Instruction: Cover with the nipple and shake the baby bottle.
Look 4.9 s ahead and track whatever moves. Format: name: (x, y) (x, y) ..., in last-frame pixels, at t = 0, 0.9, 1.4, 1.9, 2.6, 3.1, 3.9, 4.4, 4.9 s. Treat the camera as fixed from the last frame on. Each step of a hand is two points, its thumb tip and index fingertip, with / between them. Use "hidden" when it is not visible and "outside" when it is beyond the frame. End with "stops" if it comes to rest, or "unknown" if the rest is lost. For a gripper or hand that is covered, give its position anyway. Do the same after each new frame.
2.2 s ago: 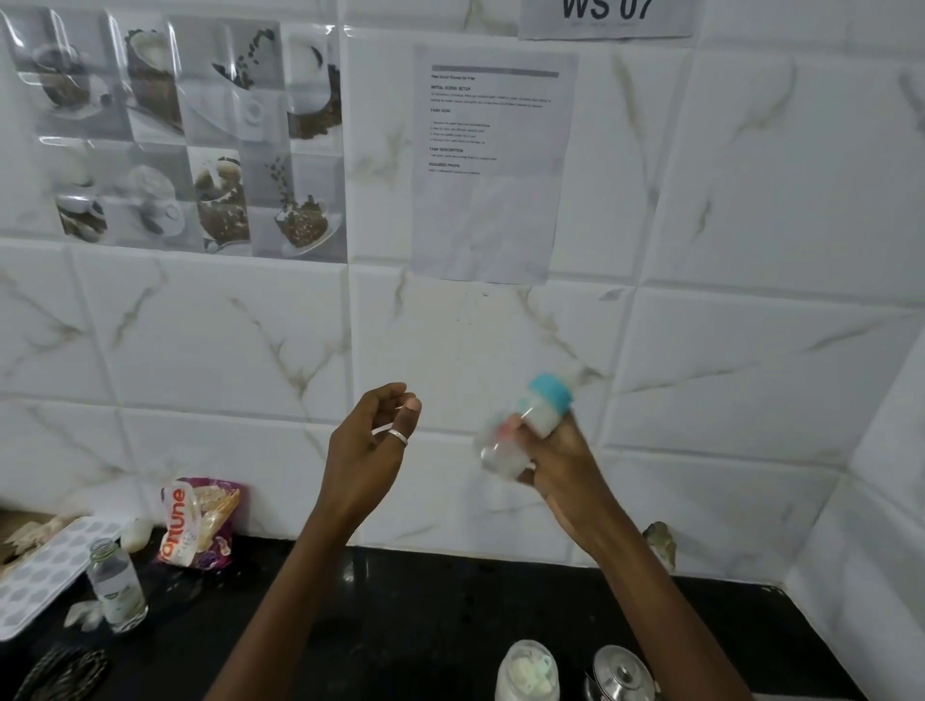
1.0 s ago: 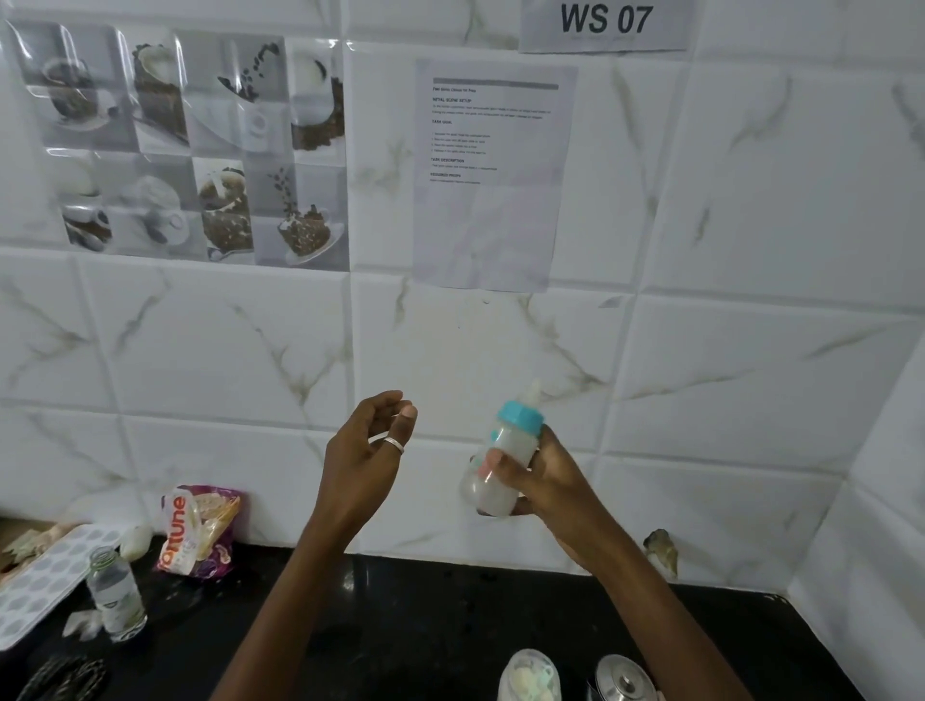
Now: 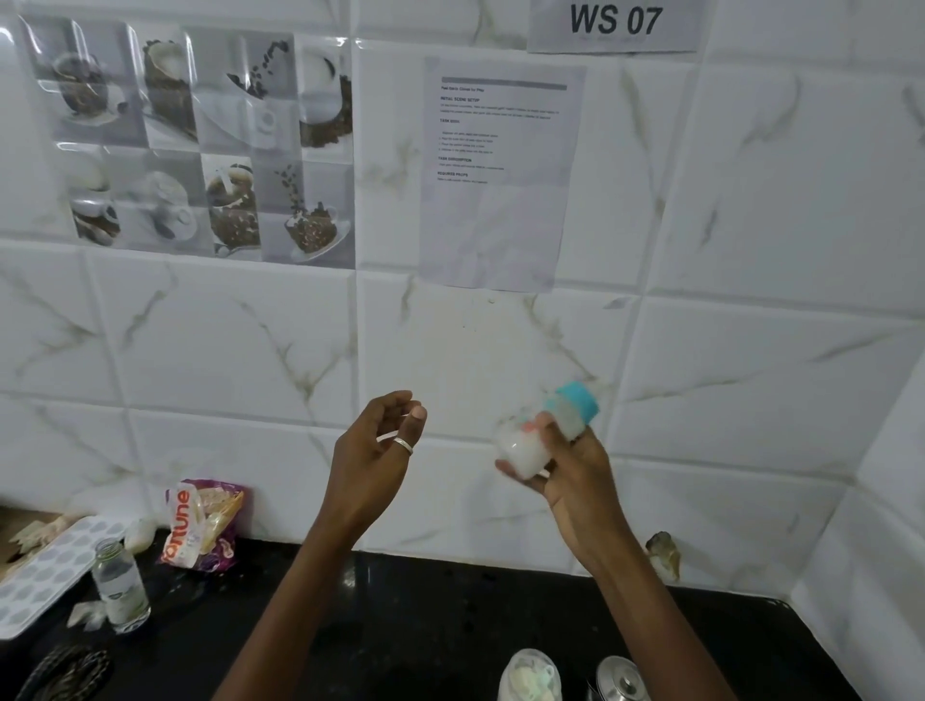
baby bottle with blue collar: (546, 429) (558, 422) (546, 425) (531, 441) (561, 424) (540, 432) (520, 445) (525, 443) (564, 418)
right hand: (532, 422)/(536, 406) (540, 411)/(546, 396) (538, 410)/(541, 397) (518, 426)/(528, 407) (545, 407)/(552, 393) (528, 412)/(540, 393) (509, 428)/(524, 406) (517, 431)/(524, 408) (553, 401)/(554, 391)

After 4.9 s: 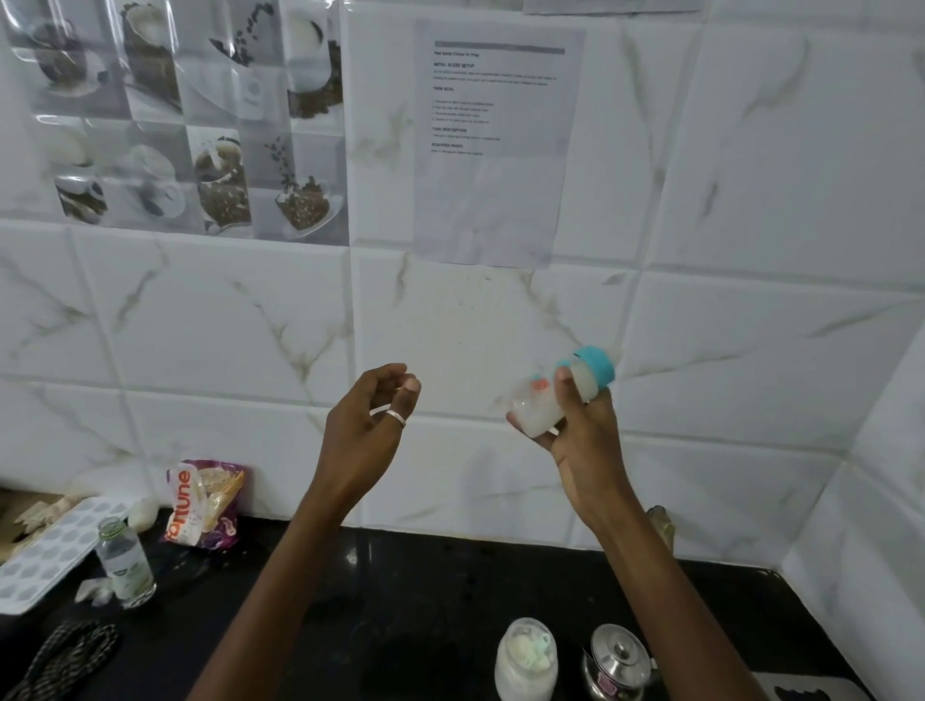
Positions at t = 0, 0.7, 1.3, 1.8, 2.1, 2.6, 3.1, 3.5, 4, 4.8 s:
baby bottle with blue collar: (561, 393) (525, 416) (525, 417) (519, 422) (531, 412) (510, 415) (492, 452) (494, 486) (488, 579) (432, 652)
left hand: (411, 384)/(406, 370) (413, 380)/(407, 367) (414, 381)/(410, 368) (407, 381)/(403, 368) (409, 381)/(405, 369) (410, 383)/(406, 371) (415, 392)/(412, 379) (447, 439)/(450, 427) (493, 568)/(480, 528) (433, 674)/(427, 619)
right hand: (550, 376)/(551, 366) (518, 393)/(527, 379) (520, 398)/(526, 381) (515, 398)/(521, 381) (525, 397)/(528, 377) (504, 393)/(512, 379) (485, 437)/(492, 415) (482, 475)/(493, 448) (466, 582)/(485, 527) (423, 677)/(426, 629)

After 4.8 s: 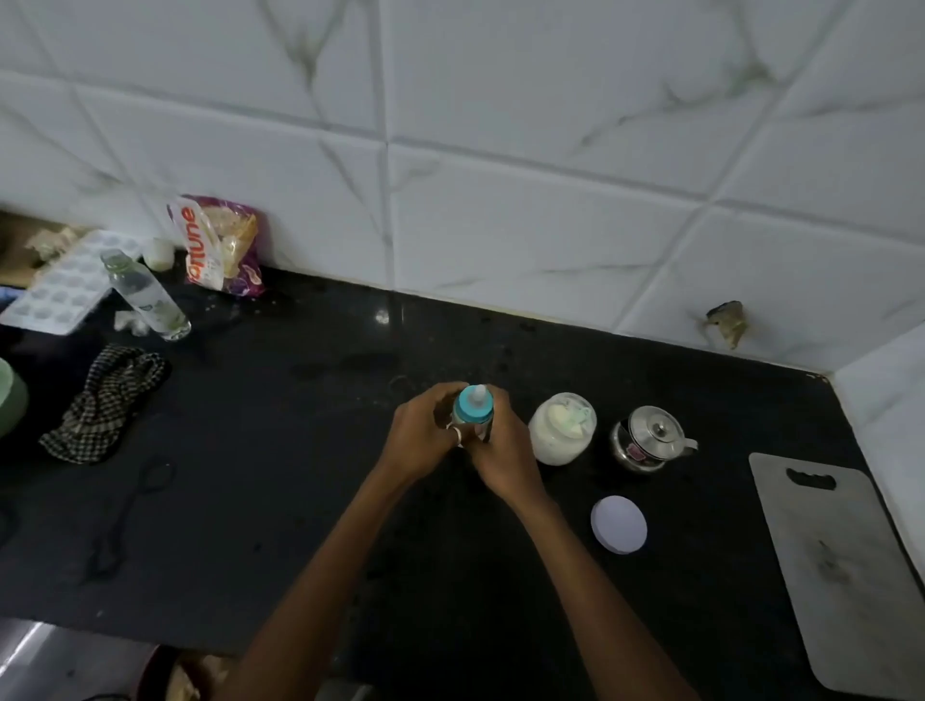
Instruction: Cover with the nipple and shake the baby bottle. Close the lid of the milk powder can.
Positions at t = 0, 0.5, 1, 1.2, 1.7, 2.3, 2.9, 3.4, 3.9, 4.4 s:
round lavender lid: (619, 525) (619, 525) (619, 525) (619, 525) (619, 525) (615, 524) (606, 518) (617, 488) (652, 460) (655, 437)
left hand: (474, 432)/(469, 385) (469, 412)/(466, 374) (460, 418)/(451, 376) (461, 423)/(445, 381) (471, 462)/(453, 427) (558, 525)/(535, 479) (556, 531)/(528, 486) (557, 500)/(522, 440) (589, 473)/(542, 386) (577, 453)/(564, 390)
right hand: (463, 431)/(468, 394) (464, 418)/(467, 384) (458, 419)/(488, 377) (461, 422)/(499, 382) (487, 476)/(504, 438) (611, 534)/(622, 491) (605, 552)/(597, 492) (610, 515)/(617, 456) (628, 479)/(656, 420) (632, 456)/(663, 398)

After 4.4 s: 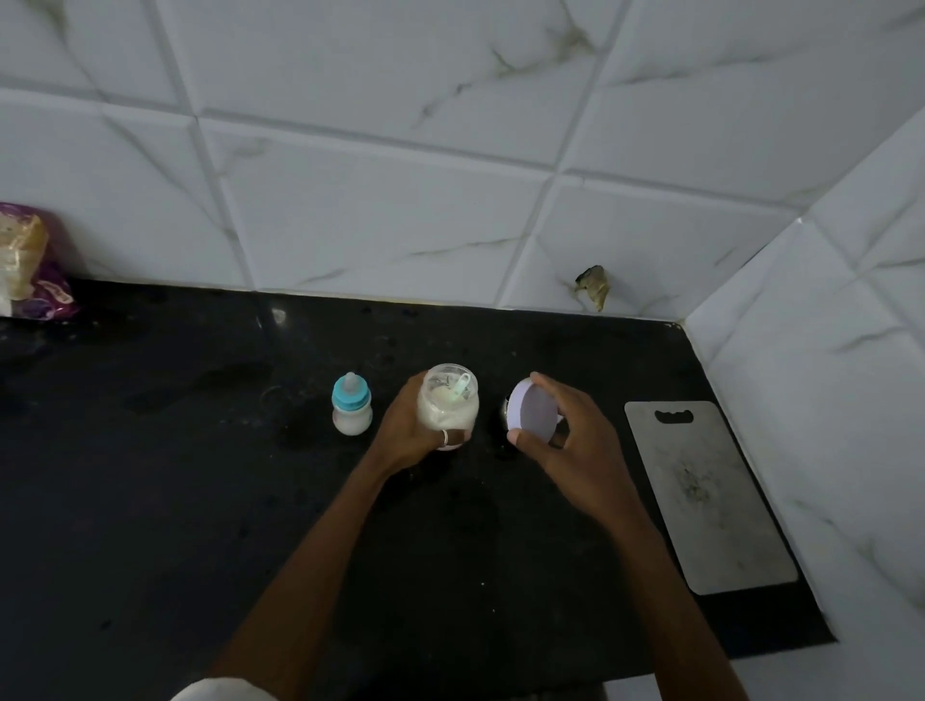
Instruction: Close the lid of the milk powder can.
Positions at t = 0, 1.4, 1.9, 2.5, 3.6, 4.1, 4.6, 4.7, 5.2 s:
clear milk powder jar: (448, 405) (486, 296) (489, 299) (486, 300) (475, 267) (486, 279) (496, 291) (495, 286) (491, 294)
round lavender lid: (532, 411) (533, 203) (507, 232) (502, 236) (483, 186) (516, 205) (517, 204) (517, 203) (508, 214)
left hand: (466, 438)/(446, 376) (533, 361)/(476, 236) (530, 356)/(483, 218) (529, 354)/(472, 220) (514, 321)/(477, 188) (553, 338)/(444, 180) (516, 347)/(514, 224) (521, 339)/(517, 218) (520, 345)/(505, 225)
right hand: (511, 434)/(535, 371) (558, 254)/(493, 151) (539, 274)/(459, 208) (476, 199)/(483, 185) (532, 158)/(536, 118) (481, 202)/(514, 168) (514, 223)/(513, 149) (505, 222)/(513, 154) (504, 196)/(551, 140)

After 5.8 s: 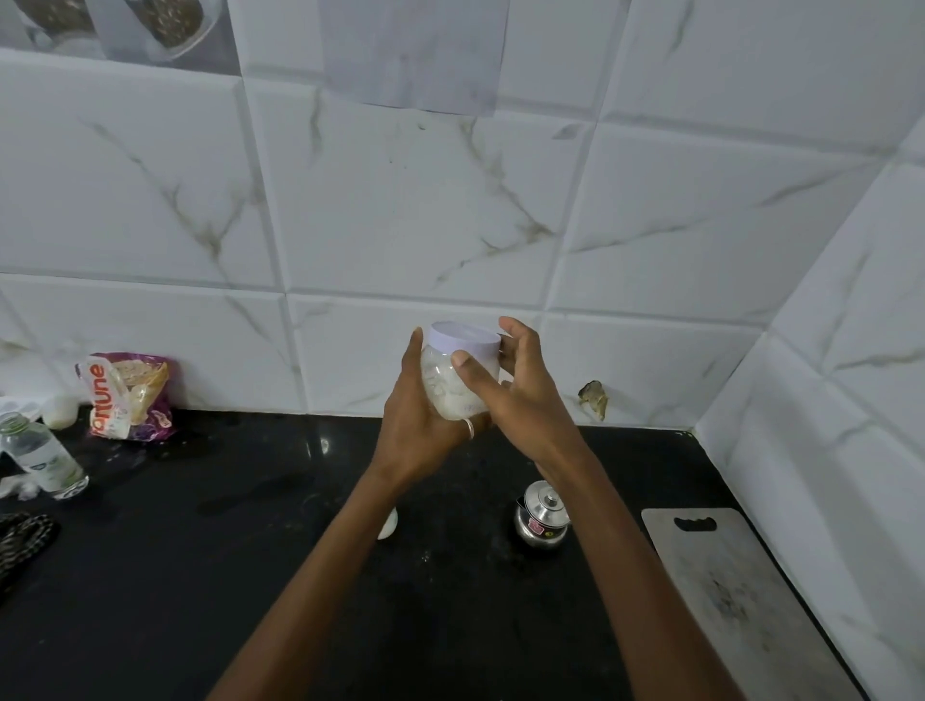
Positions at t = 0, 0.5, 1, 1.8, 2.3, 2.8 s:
clear milk powder jar: (455, 382) (476, 401) (478, 395) (479, 413) (472, 482) (465, 517)
round lavender lid: (464, 340) (481, 346) (484, 336) (488, 366) (473, 453) (463, 493)
left hand: (498, 413)/(437, 328) (496, 437)/(488, 351) (494, 428)/(486, 344) (511, 447)/(479, 373) (477, 513)/(447, 448) (477, 535)/(443, 486)
right hand: (456, 355)/(498, 316) (469, 350)/(480, 310) (465, 360)/(476, 302) (459, 404)/(497, 351) (454, 494)/(484, 438) (450, 527)/(472, 474)

